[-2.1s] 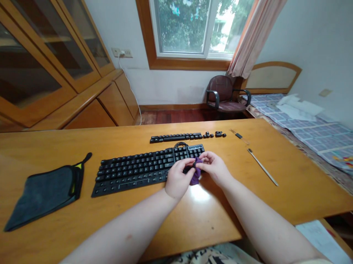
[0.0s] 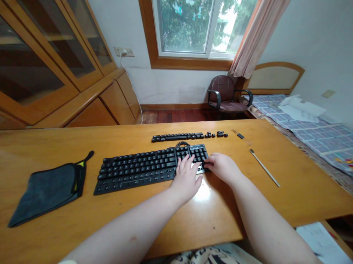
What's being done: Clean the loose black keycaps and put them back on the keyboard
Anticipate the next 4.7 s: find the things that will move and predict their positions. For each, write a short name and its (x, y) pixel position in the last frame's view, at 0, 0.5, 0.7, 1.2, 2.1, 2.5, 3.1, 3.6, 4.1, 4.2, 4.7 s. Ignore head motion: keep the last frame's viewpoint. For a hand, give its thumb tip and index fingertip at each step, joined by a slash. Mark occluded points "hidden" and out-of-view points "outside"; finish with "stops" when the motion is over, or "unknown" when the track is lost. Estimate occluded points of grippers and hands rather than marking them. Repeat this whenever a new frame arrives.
purple cleaning cloth: hidden hidden hidden hidden hidden hidden (245, 158) hidden hidden hidden (237, 135)
black keycap: (222, 132) (222, 132) (222, 132) (222, 132) (222, 132) (222, 132) (222, 132) (222, 132) (223, 131) (223, 131) (238, 114)
right hand: (206, 165)/(205, 163) (207, 164)/(206, 163) (207, 164)/(205, 161) (208, 164)/(205, 162) (206, 163)/(205, 164) (206, 167)/(206, 169) (231, 133)/(233, 138) (222, 132)/(226, 135) (224, 131)/(225, 133) (224, 131)/(225, 133) (237, 115)/(237, 118)

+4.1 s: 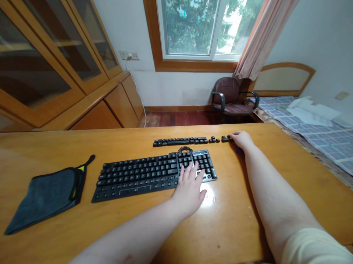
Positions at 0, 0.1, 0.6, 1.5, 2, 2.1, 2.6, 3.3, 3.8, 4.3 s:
purple cleaning cloth: hidden hidden (244, 141) (209, 178) (209, 176) (207, 177) (207, 182) (199, 181) (200, 179) (203, 175)
black keycap: (228, 136) (228, 136) (246, 120) (199, 173) (199, 173) (200, 174) (201, 177) (198, 173) stops
right hand: (229, 136)/(230, 138) (229, 135)/(230, 137) (244, 120)/(244, 122) (211, 170)/(204, 168) (209, 165)/(208, 164) (207, 166)/(207, 166) (206, 166)/(208, 168) (203, 172)/(203, 172) (203, 171)/(202, 172) (205, 169)/(204, 169)

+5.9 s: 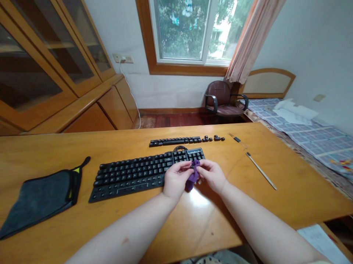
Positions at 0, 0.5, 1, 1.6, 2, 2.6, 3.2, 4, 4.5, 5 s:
purple cleaning cloth: (192, 177) (195, 174) (196, 175) (196, 179) (196, 178) (208, 175) (209, 182) (213, 165) hidden hidden
black keycap: (192, 166) (194, 166) (193, 168) (193, 169) (194, 169) (190, 165) (194, 169) (202, 164) (200, 167) (199, 168)
left hand: (193, 170)/(190, 162) (195, 170)/(191, 164) (192, 173)/(191, 165) (195, 173)/(193, 164) (195, 172)/(194, 165) (193, 170)/(186, 159) (195, 175)/(193, 160) (196, 172)/(194, 162) (199, 180)/(195, 164) (199, 180)/(195, 164)
right hand: (195, 168)/(195, 170) (197, 164)/(196, 167) (197, 167)/(196, 166) (194, 169)/(195, 170) (195, 167)/(195, 170) (204, 161)/(200, 158) (194, 173)/(195, 169) (204, 165)/(203, 160) (201, 170)/(199, 166) (200, 170)/(198, 167)

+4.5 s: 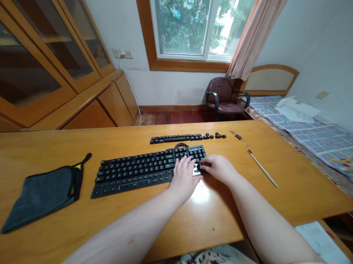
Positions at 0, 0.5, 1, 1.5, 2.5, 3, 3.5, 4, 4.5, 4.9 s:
purple cleaning cloth: hidden hidden hidden hidden (207, 163) (236, 167) (224, 145) (219, 157) (211, 177) (209, 179)
black keycap: (217, 133) (217, 133) (217, 133) (217, 133) (217, 133) (217, 133) (217, 134) (216, 132) (196, 162) (198, 162)
left hand: (200, 177)/(196, 161) (200, 177)/(196, 161) (199, 177)/(198, 165) (199, 177)/(199, 164) (197, 177)/(199, 165) (197, 174)/(199, 164) (197, 174)/(198, 165) (196, 174)/(198, 164) (198, 172)/(198, 161) (195, 168)/(197, 163)
right hand: (202, 167)/(200, 163) (201, 167)/(199, 164) (201, 167)/(200, 166) (200, 167)/(201, 166) (199, 167)/(201, 167) (222, 144)/(223, 144) (216, 130)/(220, 132) (216, 128)/(219, 129) (197, 160)/(199, 163) (202, 161)/(199, 160)

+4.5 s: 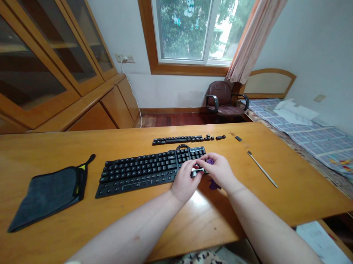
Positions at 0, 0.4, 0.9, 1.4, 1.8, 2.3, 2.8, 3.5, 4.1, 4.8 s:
purple cleaning cloth: (213, 177) (211, 179) (203, 169) (201, 171) (198, 173) (199, 174) (198, 175) (198, 173) (198, 172) (197, 175)
left hand: (200, 172)/(200, 162) (197, 169)/(199, 164) (197, 169)/(196, 162) (195, 166)/(193, 159) (195, 166)/(192, 161) (195, 168)/(194, 165) (195, 168)/(194, 164) (193, 166)/(196, 159) (194, 165)/(195, 159) (194, 167)/(195, 163)
right hand: (199, 161)/(201, 163) (204, 161)/(201, 161) (204, 159)/(204, 157) (205, 158)/(204, 158) (201, 165)/(198, 159) (200, 168)/(198, 164) (200, 166)/(196, 163) (200, 166)/(198, 163) (200, 165)/(198, 160) (198, 169)/(198, 163)

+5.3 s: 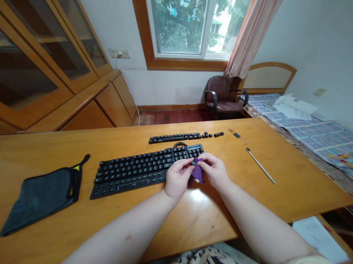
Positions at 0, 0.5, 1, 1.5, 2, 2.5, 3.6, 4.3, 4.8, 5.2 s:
purple cleaning cloth: (197, 172) (197, 167) (196, 172) (196, 172) (208, 168) (209, 162) hidden hidden hidden hidden
left hand: (193, 166)/(193, 159) (192, 167)/(191, 161) (192, 167)/(193, 162) (191, 167)/(193, 162) (193, 165)/(187, 159) (193, 168)/(192, 159) (192, 170)/(194, 163) (192, 170)/(193, 163) (193, 172)/(195, 166) (192, 172)/(195, 168)
right hand: (198, 163)/(197, 162) (197, 161)/(197, 156) (196, 163)/(195, 162) (195, 162)/(195, 163) (210, 152)/(207, 153) (199, 162)/(197, 157) (195, 166)/(192, 164) (196, 166)/(194, 164) (196, 165)/(196, 168) (195, 166)/(195, 169)

